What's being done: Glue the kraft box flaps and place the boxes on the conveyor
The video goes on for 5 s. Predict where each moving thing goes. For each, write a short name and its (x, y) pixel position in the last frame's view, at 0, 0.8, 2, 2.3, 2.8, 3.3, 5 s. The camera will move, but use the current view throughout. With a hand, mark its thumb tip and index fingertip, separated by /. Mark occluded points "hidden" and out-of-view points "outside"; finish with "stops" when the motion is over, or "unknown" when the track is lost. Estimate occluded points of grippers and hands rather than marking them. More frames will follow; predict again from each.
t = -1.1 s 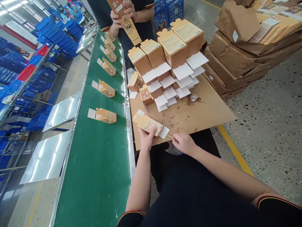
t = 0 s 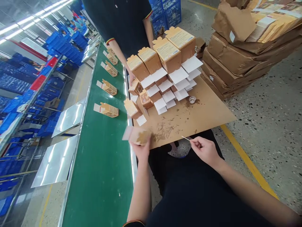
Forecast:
thin glue applicator stick: (186, 139) (198, 118) (185, 120) (166, 140) (175, 135) (180, 138) (196, 98)
small kraft box: (139, 136) (111, 85) stops
small kraft box: (134, 110) (134, 110) (141, 130) (144, 128) (150, 132) (132, 138) (113, 113)
left hand: (149, 137)/(134, 135) (150, 128)/(146, 124) (144, 133)/(142, 129) (151, 132)/(143, 130) (161, 137)/(149, 132) (144, 139)/(134, 137) unknown
right hand: (190, 141)/(192, 146) (201, 121)/(203, 124) (189, 124)/(188, 126) (169, 140)/(172, 145) (179, 137)/(181, 143) (185, 140)/(187, 145) (197, 98)/(201, 101)

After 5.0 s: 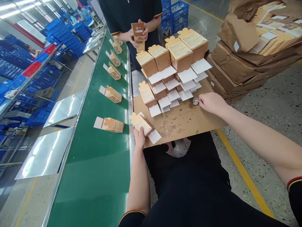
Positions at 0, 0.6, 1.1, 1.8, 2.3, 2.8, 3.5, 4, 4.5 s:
thin glue applicator stick: (199, 101) (165, 132) (168, 130) (175, 136) hidden hidden (198, 100) (207, 108) (162, 138)
small kraft box: hidden (146, 124) (149, 125) (116, 138) (108, 100) stops
small kraft box: hidden (137, 96) (137, 96) (137, 96) (137, 96) (134, 96) (139, 119) (138, 134) (141, 125)
right hand: (200, 101)/(203, 104) (170, 135)/(170, 139) (172, 132)/(173, 137) (180, 138)/(183, 143) unknown

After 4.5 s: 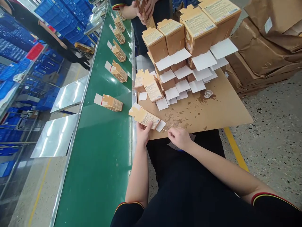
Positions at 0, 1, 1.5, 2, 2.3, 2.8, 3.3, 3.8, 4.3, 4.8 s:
thin glue applicator stick: (166, 131) (185, 129) (191, 124) (204, 119) (214, 103) (210, 94) (210, 99) (180, 133) (186, 129) (193, 129)
small kraft box: (145, 117) (143, 124) (110, 129) (119, 94) stops
small kraft box: (153, 88) (153, 88) (153, 88) (155, 94) (156, 102) (166, 115) (177, 124) (163, 120) (171, 123) (174, 125)
left hand: (152, 122)/(145, 117) (150, 127)/(136, 124) (119, 131)/(104, 136) (153, 94)/(151, 95) (155, 104)/(154, 104) (153, 117)/(153, 114) (179, 126)/(171, 120) (163, 122)/(153, 116) (173, 130)/(155, 122) (174, 130)/(164, 123)
right hand: (170, 132)/(171, 137) (188, 132)/(190, 137) (195, 128)/(196, 130) (206, 122)/(208, 125) (216, 107)/(218, 110) (213, 96)/(213, 98) (217, 104)/(217, 105) (184, 136)/(185, 142) (190, 132)/(190, 138) (197, 134)/(197, 139)

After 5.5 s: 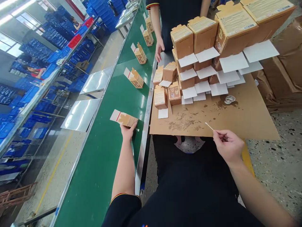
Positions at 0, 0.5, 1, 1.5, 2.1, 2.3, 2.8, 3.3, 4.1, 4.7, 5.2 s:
thin glue applicator stick: (209, 127) (231, 127) (238, 103) (218, 109) (181, 124) (191, 127) (203, 129) (223, 129) (234, 102) (203, 117) (178, 126)
small kraft box: (126, 119) (147, 56) stops
small kraft box: (160, 98) (160, 98) (154, 110) (160, 111) (163, 114) (166, 117) (131, 115) (142, 79) stops
small kraft box: (174, 93) (174, 93) (174, 93) (174, 93) (174, 93) (174, 93) (174, 93) (174, 93) (154, 116) (163, 109) (164, 112)
left hand: (137, 122)/(125, 119) (149, 95)/(148, 96) (153, 110)/(151, 105) (165, 119)/(159, 112) (168, 124)/(159, 115) (170, 126)/(159, 117) (138, 118)/(123, 115) (142, 114)/(135, 111) (150, 125)/(151, 118) (166, 115)/(162, 108) (168, 121)/(162, 112)
right hand: (212, 130)/(213, 133) (230, 131)/(235, 134) (242, 109)/(242, 110) (220, 114)/(219, 116) (185, 127)/(185, 133) (195, 130)/(194, 135) (205, 132)/(206, 137) (226, 133)/(225, 138) (237, 105)/(240, 108) (208, 121)/(208, 124) (182, 129)/(182, 135)

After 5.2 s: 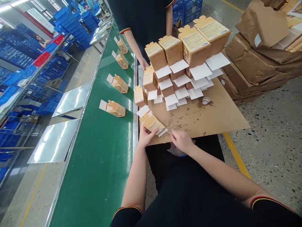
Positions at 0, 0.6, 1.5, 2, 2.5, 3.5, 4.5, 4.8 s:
thin glue applicator stick: (168, 132) (180, 135) (186, 132) (199, 129) (214, 129) (208, 100) (180, 127) (178, 129)
small kraft box: (152, 122) (158, 126) (111, 135) (113, 128) (119, 96) stops
small kraft box: (140, 96) (140, 96) (140, 96) (140, 96) (141, 96) (154, 123) stops
left hand: (158, 129)/(151, 122) (160, 135)/(155, 128) (122, 136)/(109, 133) (120, 134)/(105, 135) (137, 96)/(136, 99) (160, 129)/(149, 121) (161, 131)/(153, 124) (160, 130)/(151, 124)
right hand: (173, 134)/(174, 140) (185, 137)/(186, 142) (189, 134)/(192, 138) (203, 132)/(205, 135) (217, 134)/(220, 136) (209, 96)/(214, 103) (182, 130)/(183, 134) (182, 132)/(183, 137)

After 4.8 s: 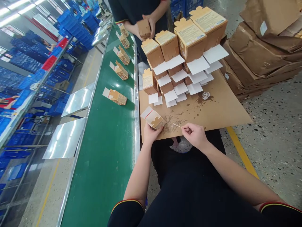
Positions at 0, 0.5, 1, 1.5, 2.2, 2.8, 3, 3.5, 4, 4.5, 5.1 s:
thin glue applicator stick: (178, 125) (197, 123) (208, 125) (218, 106) (191, 113) (173, 126) (184, 130) (190, 129) (207, 116) (205, 113) (172, 131)
small kraft box: (154, 119) (113, 130) (113, 105) stops
small kraft box: (149, 81) (149, 81) (149, 81) (139, 103) (152, 120) (153, 121) (156, 124) (107, 134) (112, 126) stops
small kraft box: hidden hidden hidden (143, 91) (143, 91) (143, 91) (143, 91) (143, 91) (143, 91) (142, 91) (151, 117)
left hand: (161, 127)/(152, 121) (122, 134)/(108, 138) (137, 84)/(138, 88) (140, 109)/(140, 104) (160, 126)/(153, 120) (163, 129)/(154, 122) (166, 131)/(155, 123) (122, 132)/(107, 135) (121, 134)/(110, 135) (145, 91)/(142, 92) (158, 122)/(153, 117)
right hand: (182, 128)/(184, 133) (200, 127)/(203, 131) (211, 128)/(212, 132) (221, 109)/(223, 114) (196, 116)/(196, 118) (178, 129)/(179, 134) (186, 132)/(190, 138) (193, 132)/(195, 136) (209, 118)/(211, 122) (207, 116)/(208, 120) (177, 132)/(178, 138)

